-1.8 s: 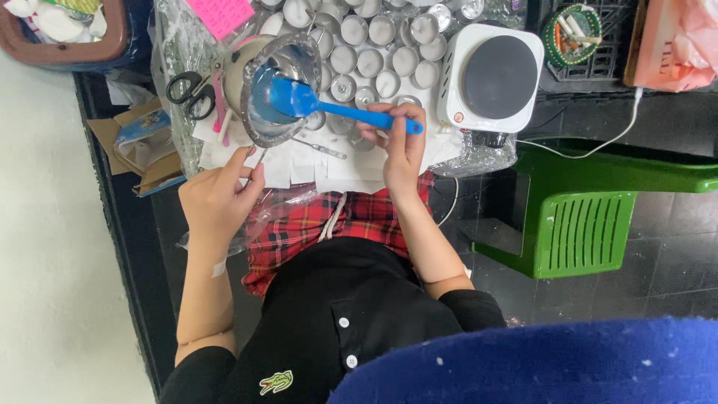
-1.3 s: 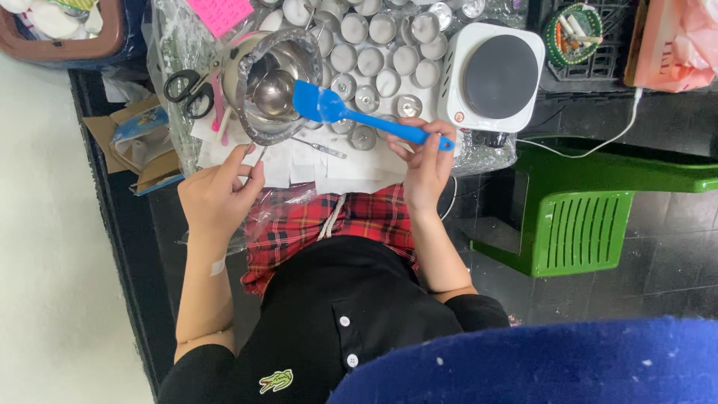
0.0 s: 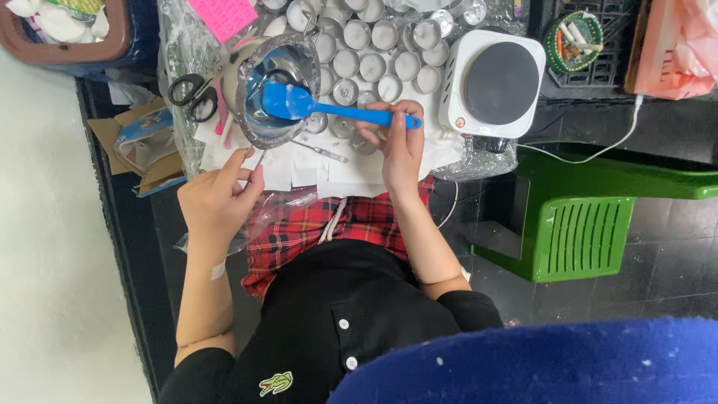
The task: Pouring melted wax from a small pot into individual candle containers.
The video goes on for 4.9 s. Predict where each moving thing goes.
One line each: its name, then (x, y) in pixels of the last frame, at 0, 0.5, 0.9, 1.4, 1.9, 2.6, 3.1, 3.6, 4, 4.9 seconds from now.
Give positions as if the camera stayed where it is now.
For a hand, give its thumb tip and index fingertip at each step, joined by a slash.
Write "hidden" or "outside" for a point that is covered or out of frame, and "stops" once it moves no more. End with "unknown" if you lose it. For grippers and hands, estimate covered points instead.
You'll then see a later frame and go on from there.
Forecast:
steel melting pot: (273, 89) (273, 91) (276, 91) (277, 92) (273, 90) (273, 90) (254, 53) (245, 48) (233, 50) (231, 52)
blue silicone spatula: (341, 111) (382, 134) (379, 143) (350, 115) (381, 127) (382, 136) (367, 75) (326, 71) (352, 76) (356, 83)
left hand: (257, 168)/(247, 152) (259, 169)/(250, 152) (258, 168)/(249, 151) (259, 170)/(250, 153) (258, 169)/(248, 152) (257, 167)/(248, 153) (255, 142)/(244, 124) (249, 133)/(240, 118) (240, 137)/(230, 122) (239, 140)/(226, 122)
right hand: (400, 112)/(392, 109) (441, 149)/(437, 142) (431, 164)/(431, 157) (405, 123)/(402, 118) (442, 139)/(437, 134) (437, 154)/(434, 146) (427, 93)/(424, 84) (384, 72)/(374, 69) (412, 87)/(403, 80) (424, 95)/(412, 91)

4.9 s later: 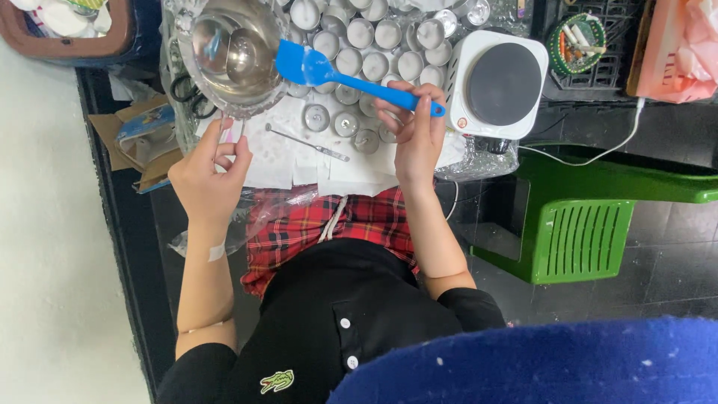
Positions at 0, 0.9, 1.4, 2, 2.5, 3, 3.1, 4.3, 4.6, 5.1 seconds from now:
steel melting pot: (237, 52) (282, 90) (280, 91) (278, 90) (274, 86) (259, 73) (253, 64) (238, 48) stops
blue silicone spatula: (360, 84) (361, 116) (384, 140) (351, 117) (386, 136) (365, 104) (358, 85) (358, 90) (354, 83) (322, 75)
left hand: (243, 140)/(231, 121) (266, 168)/(258, 152) (265, 168)/(257, 152) (264, 167)/(254, 152) (262, 165)/(252, 149) (252, 157)/(241, 140) (249, 150)/(237, 134) (242, 130)/(228, 111) (242, 131)/(229, 114) (242, 133)/(229, 116)
right hand: (427, 97)/(416, 93) (424, 123)/(413, 119) (437, 166)/(433, 155) (411, 122)/(401, 118) (440, 158)/(436, 150) (423, 119)/(419, 110) (410, 100)/(406, 92) (411, 111)/(407, 103) (408, 96)/(403, 88) (389, 73)/(375, 72)

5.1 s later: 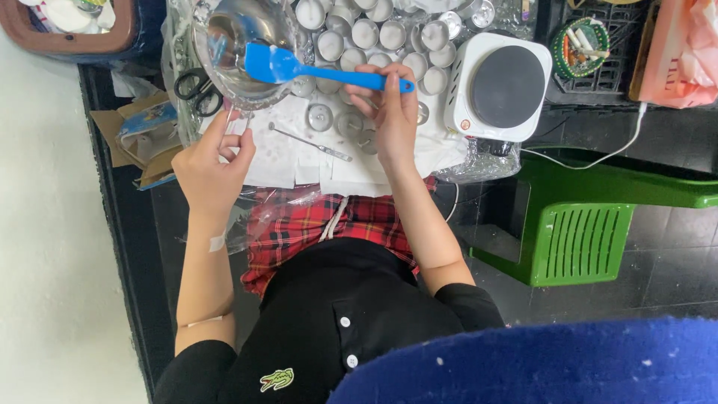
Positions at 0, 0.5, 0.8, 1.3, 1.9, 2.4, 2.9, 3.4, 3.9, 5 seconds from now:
steel melting pot: (247, 47) (243, 48) (243, 48) (271, 75) (286, 85) (284, 86) (287, 87) (283, 85) (283, 86) (277, 85)
blue silicone spatula: (329, 74) (364, 96) (361, 95) (358, 111) (373, 120) (385, 148) (373, 119) (375, 119) (385, 146) (376, 121)
left hand: (247, 131)/(235, 114) (246, 131)/(236, 115) (246, 132)/(233, 114) (258, 157)/(247, 140) (265, 162)/(256, 145) (265, 161)/(256, 144) (266, 163)/(258, 147) (263, 163)/(255, 146) stops
right hand: (396, 74)/(382, 72) (416, 119)/(412, 110) (413, 121)/(408, 111) (406, 131)/(400, 122) (437, 128)/(427, 123) (435, 181)/(433, 167) (421, 139)/(418, 129) (441, 132)/(431, 125) (438, 177)/(432, 164) (438, 134)/(429, 128)

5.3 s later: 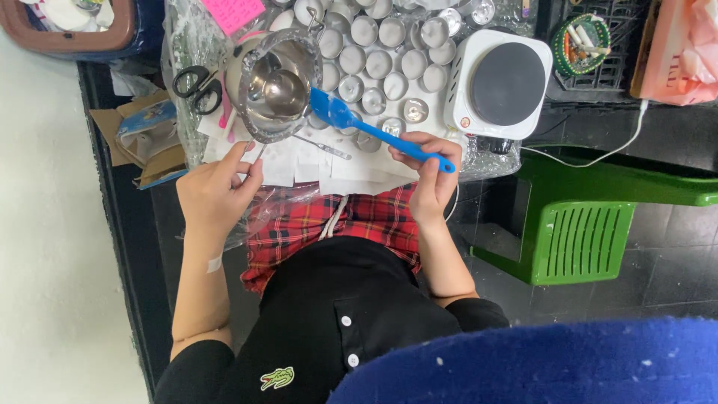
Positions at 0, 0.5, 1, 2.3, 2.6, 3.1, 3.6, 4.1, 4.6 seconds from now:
steel melting pot: (275, 84) (274, 83) (276, 84) (276, 67) (306, 59) (317, 53) stops
blue silicone spatula: (380, 135) (377, 133) (363, 111) (391, 103) (385, 90) (398, 103) (412, 125) (401, 105) (398, 104)
left hand: (257, 161)/(247, 145) (257, 162)/(247, 146) (259, 163)/(250, 145) (267, 154)/(255, 135) (289, 146)/(282, 126) (297, 138)/(290, 120) stops
right hand: (432, 157)/(427, 148) (430, 161)/(425, 148) (416, 129)/(410, 120) (463, 118)/(451, 114) (439, 110)/(434, 101) (466, 128)/(455, 121) (458, 161)/(457, 148) (449, 130)/(448, 122) (463, 130)/(453, 123)

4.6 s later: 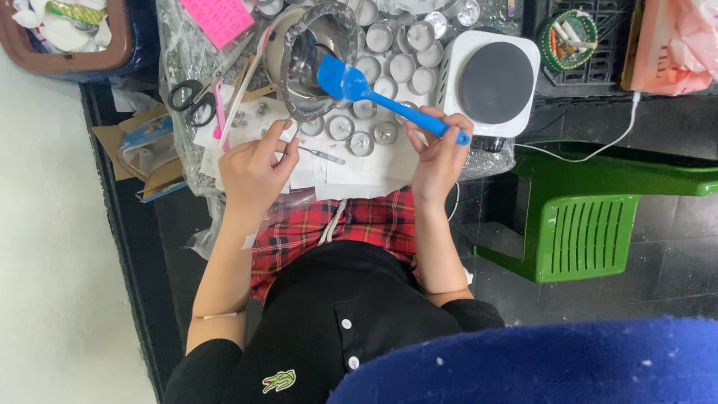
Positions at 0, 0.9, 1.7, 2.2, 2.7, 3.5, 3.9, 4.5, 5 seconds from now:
steel melting pot: (311, 57) (311, 59) (315, 61) (309, 59) (311, 59) (338, 70) (348, 72) stops
blue silicone spatula: (392, 104) (406, 117) (395, 106) (403, 122) (406, 119) (416, 120) (403, 122) (428, 143) (423, 125)
left hand: (294, 141)/(286, 123) (293, 140)/(286, 121) (294, 142)/(288, 123) (291, 142)/(284, 123) (293, 141)/(287, 122) (311, 149)/(306, 131) (314, 149)/(312, 133) stops
right hand: (457, 128)/(447, 121) (464, 146)/(460, 137) (458, 124)/(449, 118) (450, 154)/(449, 145) (460, 147)/(458, 138) (463, 154)/(461, 144) (462, 147)/(454, 140) (467, 186)/(471, 173) (467, 162)/(469, 152)

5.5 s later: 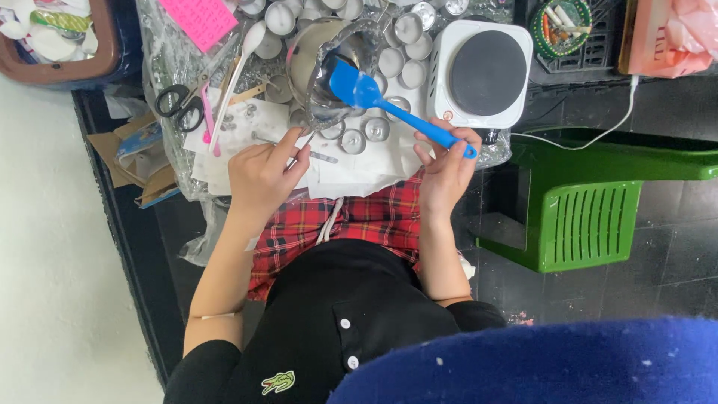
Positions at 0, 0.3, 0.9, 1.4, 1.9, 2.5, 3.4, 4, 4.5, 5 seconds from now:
steel melting pot: (334, 66) (334, 66) (341, 69) (339, 71) (365, 101) (371, 101) (336, 91) (336, 111) (338, 111) (344, 114)
blue silicone spatula: (402, 114) (421, 133) (423, 135) (428, 121) (414, 138) (450, 156) (418, 124) (412, 133) (415, 146) (413, 156)
left hand: (304, 147)/(301, 129) (304, 146)/(300, 129) (305, 147)/(301, 131) (308, 149)/(304, 131) (323, 167)/(323, 153) (326, 170)/(329, 155) (302, 166)/(297, 144) (295, 179)/(294, 163) (297, 180)/(297, 165) (301, 183)/(301, 167)
right hand: (463, 140)/(455, 132) (469, 167)/(471, 157) (468, 176)/(472, 164) (485, 154)/(483, 144) (469, 156)/(464, 149) (509, 198)/(506, 184) (481, 147)/(475, 137) (464, 156)/(460, 147) (462, 175)/(462, 162) (464, 183)/(460, 171)

